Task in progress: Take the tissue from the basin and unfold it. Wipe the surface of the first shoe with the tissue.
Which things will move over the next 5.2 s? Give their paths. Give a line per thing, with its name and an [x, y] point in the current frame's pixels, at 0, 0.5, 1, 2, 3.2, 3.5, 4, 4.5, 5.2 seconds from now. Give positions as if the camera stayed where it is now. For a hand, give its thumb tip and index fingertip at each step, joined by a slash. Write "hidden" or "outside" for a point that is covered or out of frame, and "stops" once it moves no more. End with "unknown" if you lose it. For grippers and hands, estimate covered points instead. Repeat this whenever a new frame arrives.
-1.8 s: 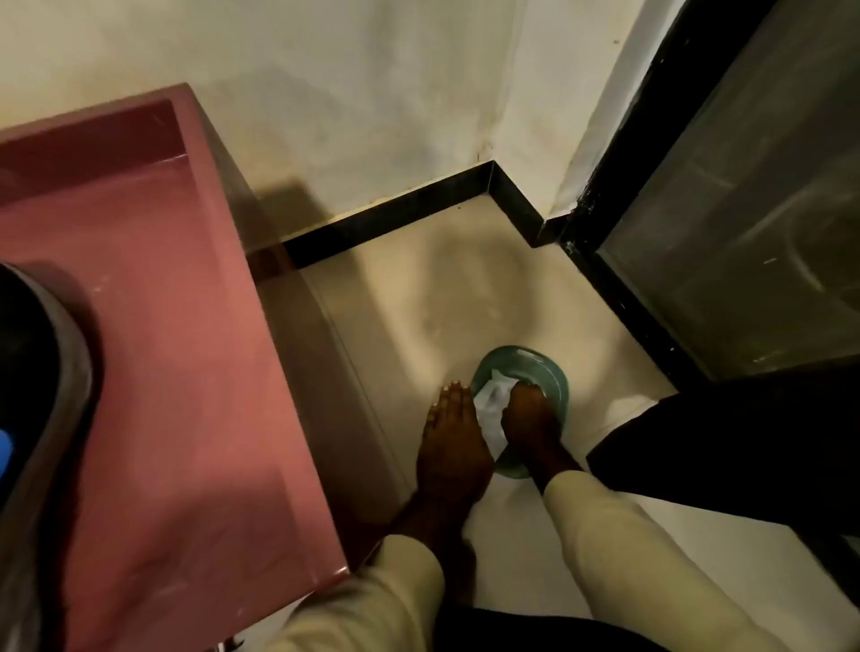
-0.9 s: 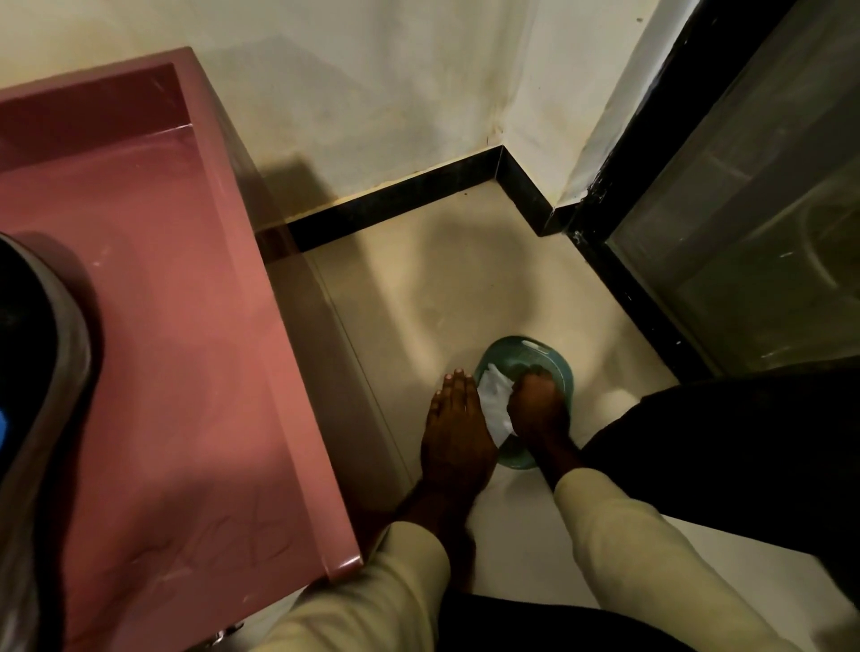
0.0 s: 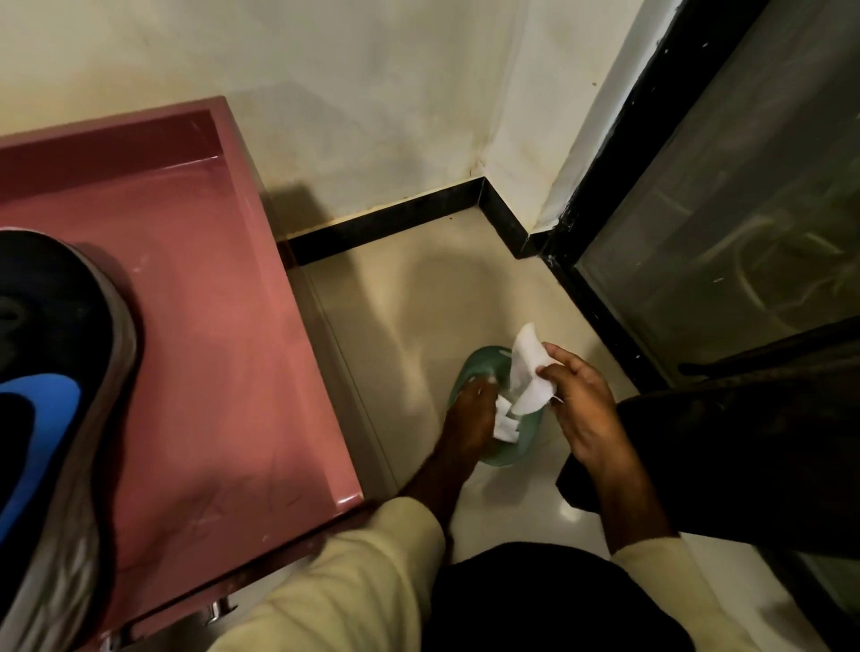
white tissue: [529, 370] [596, 329] hidden outside hidden hidden hidden hidden hidden
black sneaker with blue swoosh: [51, 423] [51, 423] [51, 423] [101, 448] outside outside outside outside outside
left hand: [495, 380]/[504, 389] [566, 330]/[562, 313] unknown
right hand: [541, 372]/[540, 348] [638, 305]/[611, 286] unknown

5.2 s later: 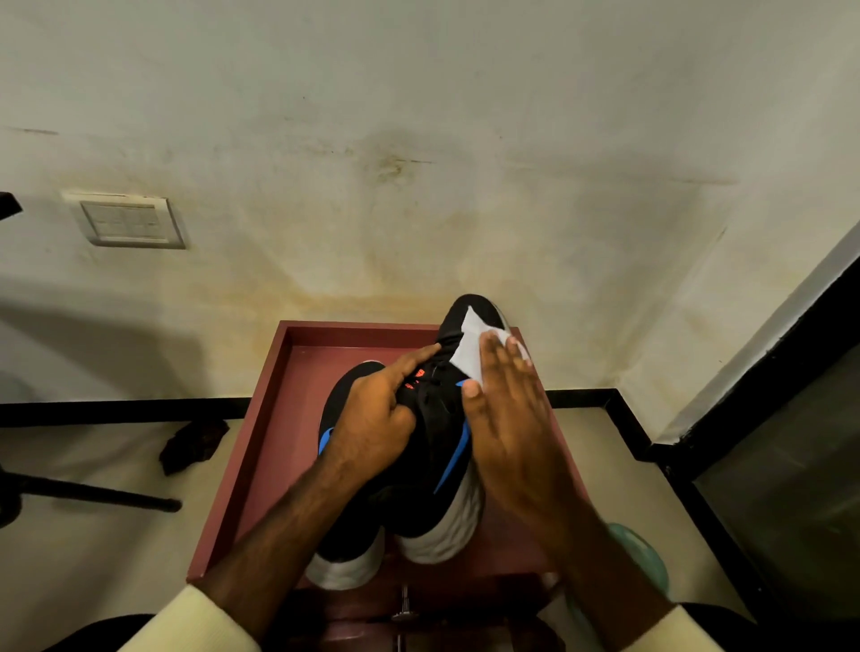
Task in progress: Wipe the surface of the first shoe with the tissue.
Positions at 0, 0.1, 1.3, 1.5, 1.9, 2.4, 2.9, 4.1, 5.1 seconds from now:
white tissue: [480, 348] [461, 367] [526, 366] [521, 358] [522, 356] [505, 349] [489, 344] [447, 386] [467, 398]
black sneaker with blue swoosh: [443, 430] [431, 427] [458, 479] [452, 465] [460, 434] [457, 423] [446, 408] [425, 386] [418, 382]
left hand: [395, 409]/[435, 343] [387, 404]/[426, 337] [441, 445]/[493, 387] [434, 430]/[478, 374] [426, 412]/[466, 352] [422, 400]/[449, 339] [414, 397]/[442, 331] [387, 376]/[409, 324] [401, 373]/[414, 352]
right hand: [475, 386]/[487, 335] [461, 405]/[474, 347] [500, 383]/[481, 365] [505, 395]/[497, 355] [507, 399]/[509, 344] [485, 409]/[503, 346] [477, 396]/[506, 336] [460, 451]/[455, 375] [430, 454]/[463, 376]

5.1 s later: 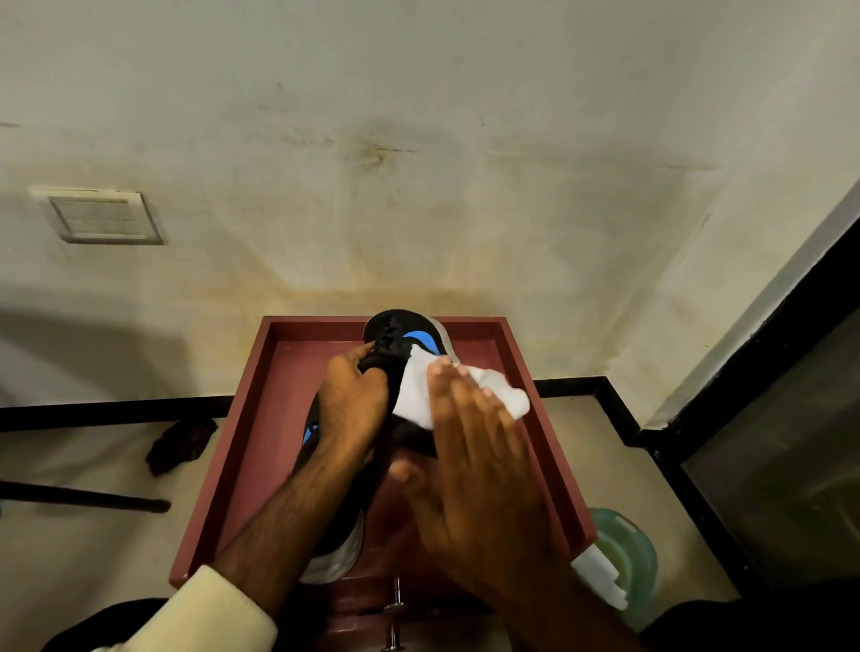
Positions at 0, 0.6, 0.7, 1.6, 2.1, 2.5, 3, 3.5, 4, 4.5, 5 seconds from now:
white tissue: [450, 387] [501, 352] [501, 346] [475, 302] [458, 317] [443, 315] [420, 323] [418, 337] [381, 375] [352, 405] [404, 361]
black sneaker with blue swoosh: [403, 374] [491, 426] [492, 423] [440, 392] [424, 380] [423, 390] [415, 405] [414, 407] [383, 391] [370, 371] [389, 408]
left hand: [386, 365]/[398, 343] [466, 421]/[448, 452] [471, 421]/[455, 453] [445, 346]/[458, 316] [420, 343]/[429, 306] [409, 325]/[439, 327] [392, 315]/[431, 338] [377, 318]/[405, 322] [344, 310]/[370, 316] [330, 303]/[361, 315] [344, 323]/[367, 330]
right hand: [412, 445]/[446, 366] [540, 319]/[519, 342] [536, 311]/[517, 343] [434, 391]/[457, 320] [454, 376]/[446, 333] [449, 370]/[435, 320] [416, 394]/[454, 313] [410, 433]/[438, 343] [376, 470]/[397, 368] [331, 505]/[351, 395] [369, 455]/[402, 362]

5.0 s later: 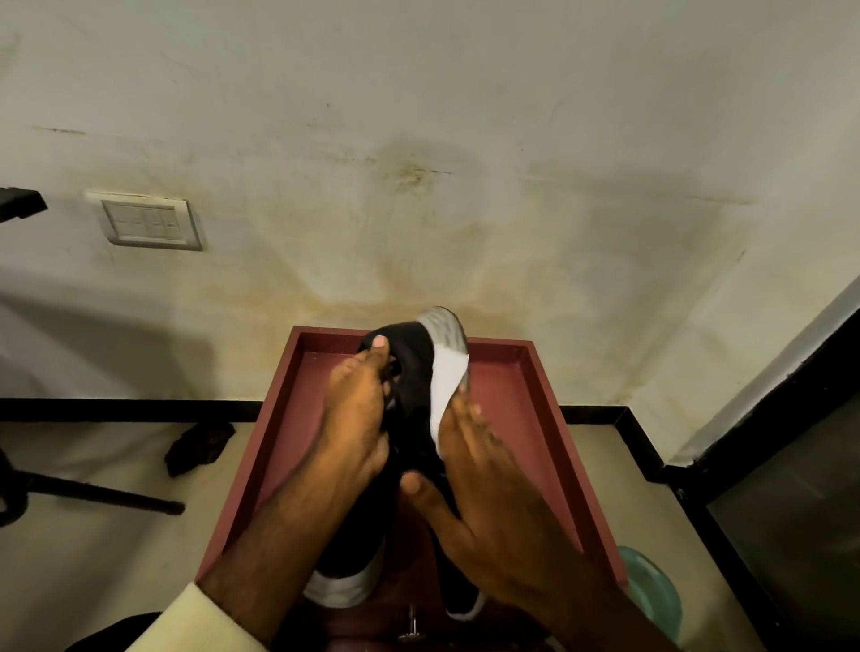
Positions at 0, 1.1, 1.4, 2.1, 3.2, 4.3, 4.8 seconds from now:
white tissue: [446, 386] [466, 429] [471, 416] [512, 501] [529, 454] [520, 469] [509, 449]
black sneaker with blue swoosh: [421, 430] [438, 447] [437, 449] [472, 469] [486, 485] [510, 514] [503, 511]
left hand: [381, 341]/[402, 349] [417, 376]/[429, 372] [421, 384]/[431, 373] [476, 389]/[479, 388] [496, 416]/[474, 451] [496, 430]/[497, 447] [490, 433]/[498, 447]
right hand: [407, 481]/[443, 386] [432, 503]/[466, 432] [430, 481]/[472, 410] [455, 559]/[507, 493] [460, 496]/[502, 429] [526, 503]/[532, 468] [522, 457]/[515, 445]

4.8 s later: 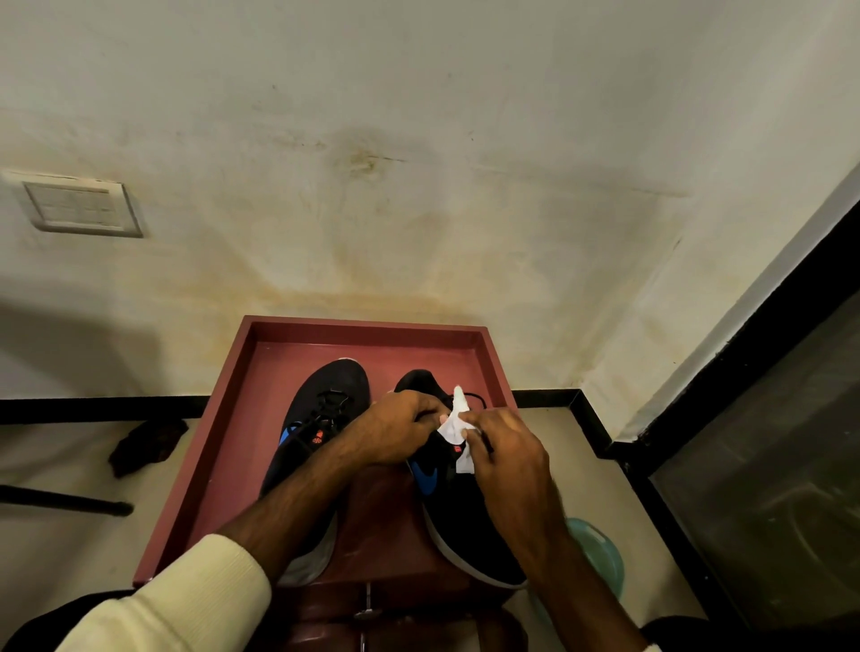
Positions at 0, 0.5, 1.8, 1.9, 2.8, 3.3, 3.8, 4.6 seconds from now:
white tissue: [458, 428] [457, 428] [567, 377] [550, 383] [489, 402] [507, 400] [496, 404] [466, 409]
black sneaker with blue swoosh: [453, 487] [457, 489] [453, 500] [449, 497] [429, 474] [442, 492] [448, 503] [445, 506]
left hand: [440, 413]/[449, 427] [435, 415]/[445, 425] [502, 421]/[488, 401] [490, 415]/[480, 399] [462, 414]/[465, 405] [475, 437]/[483, 425] [485, 454]/[492, 440] [483, 459]/[477, 429]
right hand: [471, 434]/[464, 424] [471, 435]/[462, 421] [582, 386]/[583, 373] [565, 390]/[565, 376] [510, 404]/[488, 397] [541, 414]/[516, 407] [521, 423]/[513, 407] [477, 400]/[468, 396]

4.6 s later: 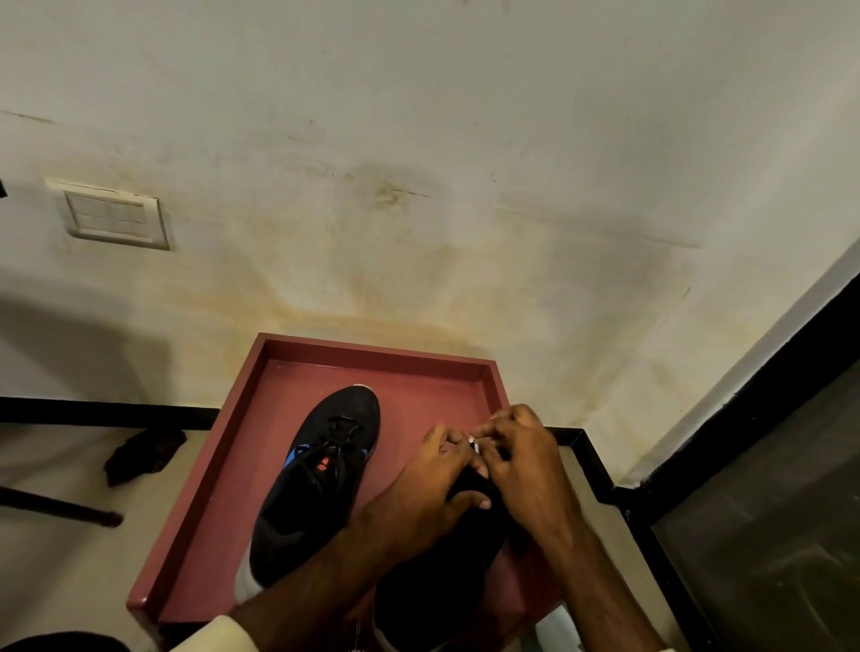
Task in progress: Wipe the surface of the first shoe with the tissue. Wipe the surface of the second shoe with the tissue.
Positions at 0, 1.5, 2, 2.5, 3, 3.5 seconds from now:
white tissue: [474, 445] [493, 432] [408, 439] [362, 443] [421, 502] [413, 459]
black sneaker with blue swoosh: [447, 544] [430, 535] stops
black sneaker with blue swoosh: [312, 487] [313, 502] [296, 515] stops
left hand: [490, 499]/[485, 467] [330, 453]/[370, 433] [382, 430]/[380, 425] [340, 385]/[351, 392] [435, 412]/[436, 420] [372, 362]/[398, 322]
right hand: [486, 437]/[477, 432] [506, 406]/[475, 414] [404, 427]/[391, 419] [398, 421]/[370, 469] [443, 400]/[391, 391] [493, 423]/[400, 411]

